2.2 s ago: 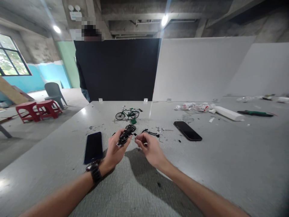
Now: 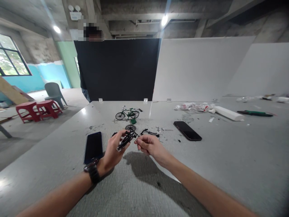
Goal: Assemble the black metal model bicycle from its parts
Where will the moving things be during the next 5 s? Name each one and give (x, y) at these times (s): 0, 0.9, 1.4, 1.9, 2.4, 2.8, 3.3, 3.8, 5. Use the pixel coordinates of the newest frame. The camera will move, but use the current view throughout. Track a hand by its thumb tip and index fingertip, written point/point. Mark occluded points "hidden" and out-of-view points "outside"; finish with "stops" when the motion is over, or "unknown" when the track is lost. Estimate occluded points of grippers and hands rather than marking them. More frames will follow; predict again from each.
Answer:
black model bicycle frame with rear wheel: (126, 139) (125, 136) (127, 138) (131, 138) (135, 135) (132, 134) stops
left hand: (129, 141)/(129, 134) (134, 137)/(131, 138) (131, 133)/(131, 135) (138, 144)/(141, 144) (136, 139)/(136, 152) (131, 137)/(131, 152) (130, 136)/(128, 150) (134, 141)/(132, 150) (128, 144)/(130, 145)
right hand: (136, 138)/(139, 148) (138, 141)/(138, 138) (137, 145)/(138, 145) (140, 141)/(137, 142) (139, 139)/(140, 140) (140, 137)/(143, 140) (139, 141)/(141, 142) stops

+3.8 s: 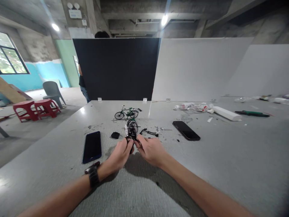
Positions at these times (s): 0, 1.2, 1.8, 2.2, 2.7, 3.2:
left hand: (133, 141)/(131, 150) (127, 143)/(129, 144) (126, 147)/(131, 139) (128, 150)/(135, 142) (132, 146)/(133, 150) (128, 136)/(127, 145)
right hand: (136, 142)/(138, 143) (137, 142)/(139, 143) (138, 138)/(141, 139) (141, 134)/(141, 133) (145, 135)/(141, 135) (139, 141)/(140, 138)

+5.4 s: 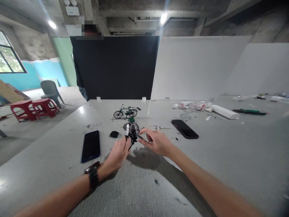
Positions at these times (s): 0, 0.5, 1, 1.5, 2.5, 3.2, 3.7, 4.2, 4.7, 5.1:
black model bicycle frame with rear wheel: (133, 133) (131, 132) (131, 132) (131, 131) (131, 130) (129, 140) (132, 137) stops
right hand: (139, 139)/(140, 136) (136, 142)/(139, 144) (137, 139)/(138, 140) (137, 137)/(138, 137) (138, 133)/(140, 140) (134, 139)/(137, 148) (142, 132)/(144, 139) (156, 134)/(156, 134) (152, 127)/(152, 130) (144, 129)/(144, 135)

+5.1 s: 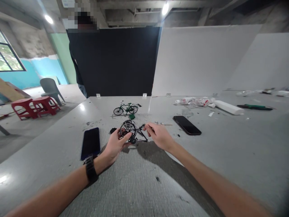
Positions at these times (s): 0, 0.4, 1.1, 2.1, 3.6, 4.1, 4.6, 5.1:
black model bicycle frame with rear wheel: (132, 132) (133, 133) (132, 133) (132, 136) (125, 130) (126, 130) (128, 132) (129, 131)
left hand: (133, 133)/(129, 132) (133, 134)/(129, 130) (134, 134)/(131, 129) (134, 134)/(134, 133) (129, 130)/(125, 128) (127, 128)/(125, 128) (131, 132)/(126, 129) (131, 132)/(125, 131)
right hand: (145, 125)/(145, 132) (144, 127)/(143, 132) (141, 135)/(139, 125) (145, 130)/(140, 122) (152, 125)/(149, 125) (151, 129)/(149, 126) (138, 135)/(136, 133) (140, 133)/(141, 134)

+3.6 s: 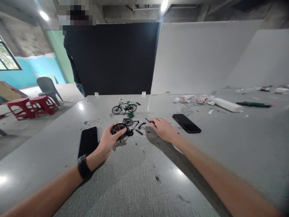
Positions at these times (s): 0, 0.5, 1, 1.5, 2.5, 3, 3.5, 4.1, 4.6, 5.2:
black model bicycle frame with rear wheel: (124, 129) (124, 129) (127, 131) (127, 130) (128, 130) (129, 130) (122, 122) (107, 118) stops
left hand: (127, 128)/(123, 127) (126, 127)/(123, 126) (129, 130)/(125, 128) (130, 131)/(124, 129) (130, 132)/(123, 128) (130, 133)/(123, 129) (124, 123)/(119, 122) (109, 119)/(104, 117) (111, 120)/(107, 116) (117, 122)/(115, 121)
right hand: (152, 123)/(148, 123) (150, 127)/(148, 125) (137, 133)/(135, 131) (139, 132)/(140, 133) (131, 136)/(136, 138) (132, 135)/(137, 137) (139, 127)/(142, 131) (143, 126)/(146, 132) (143, 127)/(145, 132) (154, 123)/(153, 124)

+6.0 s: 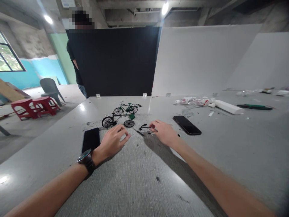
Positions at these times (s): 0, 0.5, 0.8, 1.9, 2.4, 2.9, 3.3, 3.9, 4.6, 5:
black model front fork: (151, 129) (135, 136) (135, 137) (134, 136) (135, 134) (135, 136) (135, 137) stops
black model handlebar piece: (143, 127) (143, 127) (143, 127) (144, 127) (141, 130) (141, 132) (138, 134) (138, 134) (139, 134) (144, 128)
right hand: (152, 128)/(150, 129) (140, 130)/(138, 124) (149, 127)/(141, 119) (146, 126)/(142, 129) (143, 129)/(139, 130) (142, 131)/(138, 131) (140, 133)/(135, 132) (139, 134)/(134, 134) (136, 133)/(136, 134) (142, 127)/(142, 129)

